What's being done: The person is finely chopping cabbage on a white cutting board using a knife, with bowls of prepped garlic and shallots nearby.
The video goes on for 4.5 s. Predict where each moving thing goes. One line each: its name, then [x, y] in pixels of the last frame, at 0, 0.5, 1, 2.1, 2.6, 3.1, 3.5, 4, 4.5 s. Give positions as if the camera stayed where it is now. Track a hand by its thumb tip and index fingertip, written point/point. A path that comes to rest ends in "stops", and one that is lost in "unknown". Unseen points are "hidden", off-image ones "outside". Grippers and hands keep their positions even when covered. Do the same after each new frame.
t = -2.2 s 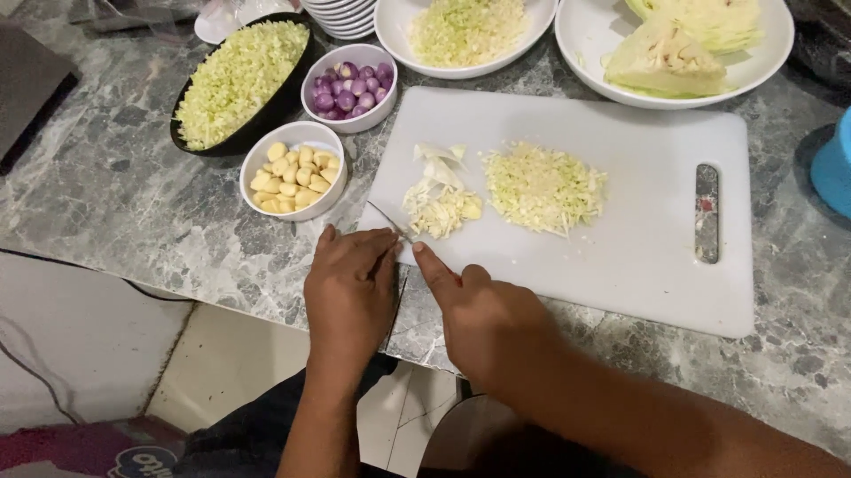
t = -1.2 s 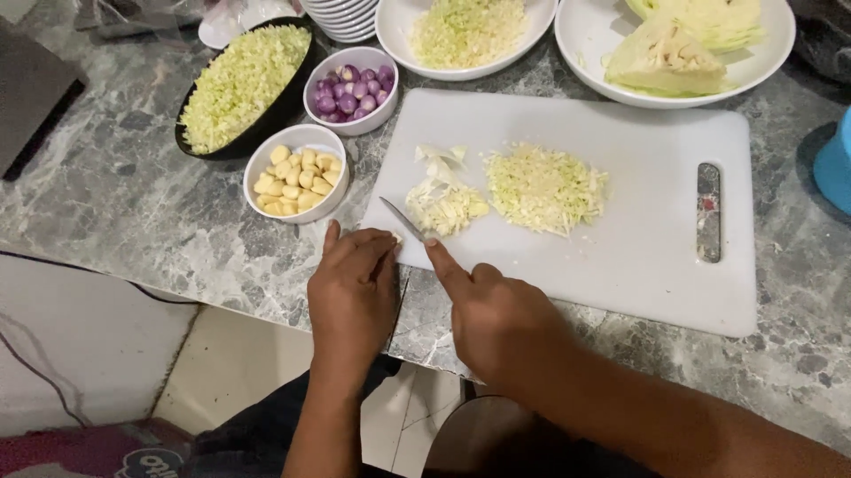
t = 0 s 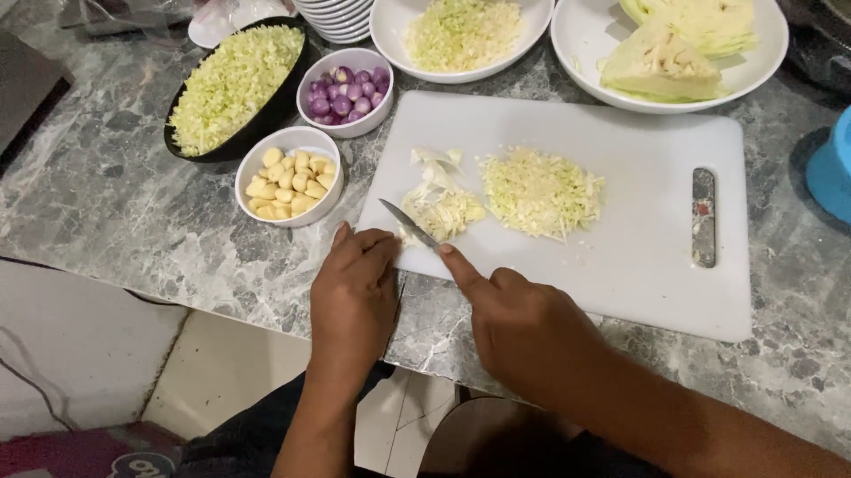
small red-handled knife: [427, 239] [410, 249] [482, 176] [491, 163] [489, 170] [480, 200] [461, 210] [477, 207] [465, 228]
pale cabbage leaf pieces: [436, 167] [436, 167] [436, 167] [457, 157] [441, 127] [436, 136] stops
left hand: [390, 257]/[399, 242] [392, 253]/[397, 243] [396, 235]/[404, 227] [422, 167]/[428, 186] [398, 146]/[394, 152] [417, 217]/[435, 197] [442, 242]/[444, 213] [455, 230]/[457, 217] [453, 230]/[451, 226]
right hand: [489, 306]/[444, 255] [469, 310]/[426, 261] [535, 248]/[506, 187] [546, 240]/[515, 183] [539, 252]/[514, 186] [526, 280]/[500, 216] [511, 279]/[476, 223] [538, 281]/[506, 244] [525, 334]/[481, 245]

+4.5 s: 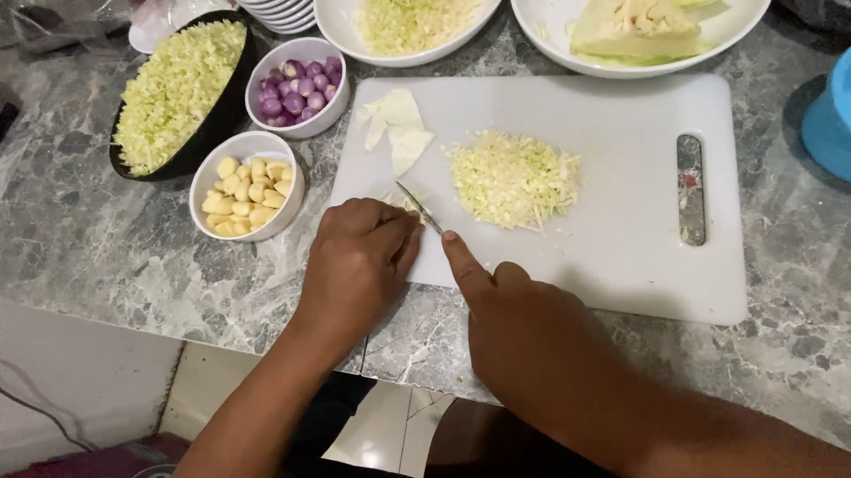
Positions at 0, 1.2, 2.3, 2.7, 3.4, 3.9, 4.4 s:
small red-handled knife: [433, 223] [422, 210] [433, 224] [418, 224] [421, 227] [429, 223] [415, 225]
left hand: [418, 228]/[416, 223] [414, 230]/[414, 221] [406, 228]/[408, 217] [406, 228]/[409, 224] [401, 240]/[408, 223] stops
right hand: [506, 329]/[453, 239] [498, 288]/[439, 224] [509, 320]/[452, 239] [483, 314]/[435, 242] [484, 318]/[440, 243] [482, 298]/[446, 233] [479, 304]/[430, 241]

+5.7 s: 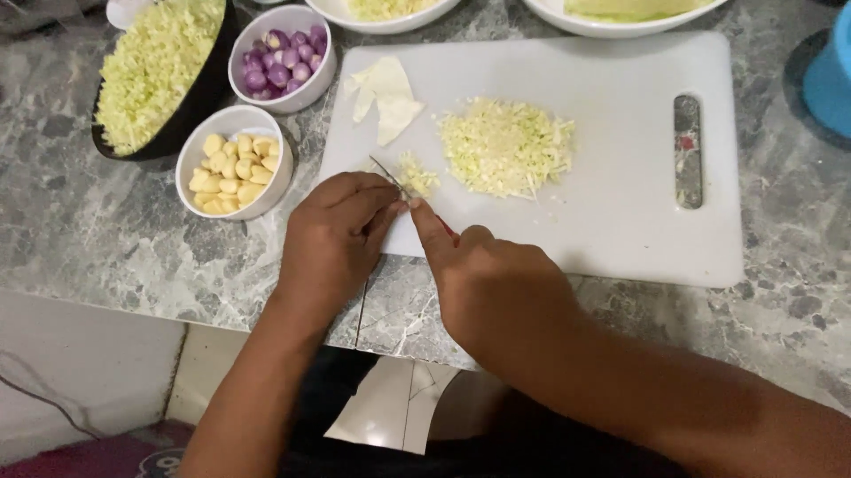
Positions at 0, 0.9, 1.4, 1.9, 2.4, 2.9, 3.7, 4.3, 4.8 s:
small red-handled knife: [406, 194] [419, 182] [406, 192] [422, 188] [406, 202] [414, 204] [403, 197] stops
left hand: [404, 200]/[401, 198] [382, 209]/[393, 190] [389, 203]/[394, 192] [375, 195]/[383, 183] [391, 203]/[388, 195] stops
right hand: [474, 266]/[420, 206] [504, 264]/[437, 194] [485, 272]/[427, 208] [494, 264]/[439, 202] [470, 281]/[422, 218] [498, 302]/[435, 214] [475, 269]/[419, 208] [484, 272]/[420, 207] [489, 281]/[425, 214]

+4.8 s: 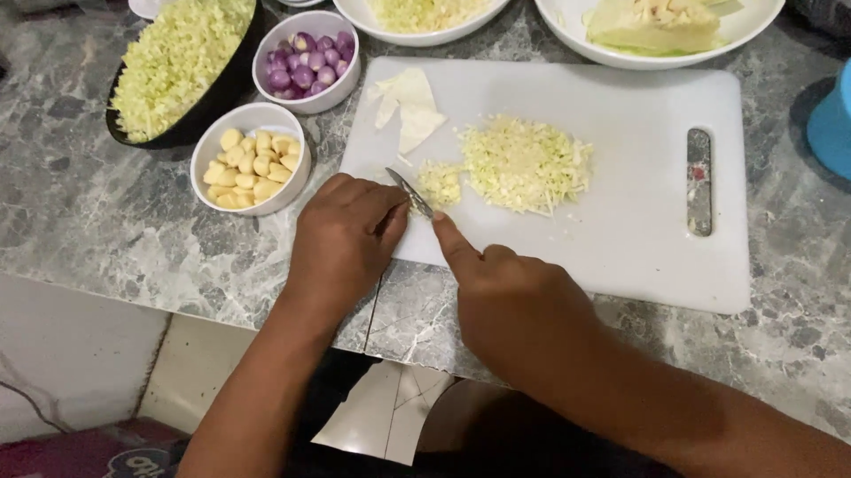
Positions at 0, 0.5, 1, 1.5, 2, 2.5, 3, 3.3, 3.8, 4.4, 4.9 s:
left hand: [405, 205]/[407, 203] [405, 205]/[399, 198] [385, 201]/[397, 194] [384, 201]/[396, 193] [398, 215]/[401, 204] [399, 208]/[403, 193] stops
right hand: [500, 294]/[443, 223] [497, 290]/[449, 222] [507, 270]/[455, 213] [487, 272]/[449, 214] [485, 273]/[434, 219] [510, 282]/[448, 225] [508, 281]/[451, 219] [497, 270]/[433, 219] [506, 280]/[441, 222] [505, 281]/[446, 222] [489, 254]/[428, 212]

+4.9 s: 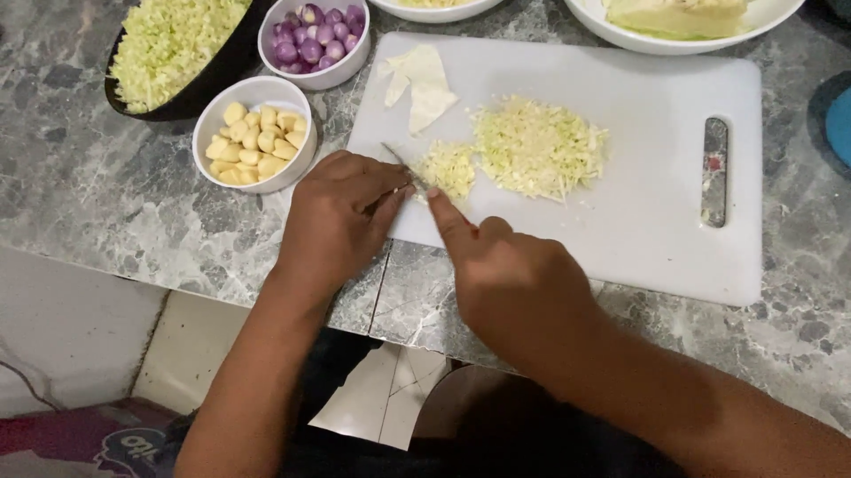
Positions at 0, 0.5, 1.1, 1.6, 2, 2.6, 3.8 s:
small red-handled knife: [422, 185] [428, 190] [429, 190] [431, 194] [436, 185] [432, 190] [470, 162]
left hand: [404, 188]/[410, 179] [401, 186]/[412, 172] [397, 185]/[405, 182] [396, 183]/[402, 185] [392, 186]/[396, 183] [391, 186]/[400, 184] [446, 195]/[444, 168]
right hand: [497, 241]/[437, 196] [513, 271]/[448, 205] [511, 274]/[448, 203] [508, 280]/[450, 208] [512, 275]/[454, 201] [508, 274]/[450, 206] [518, 241]/[492, 176]

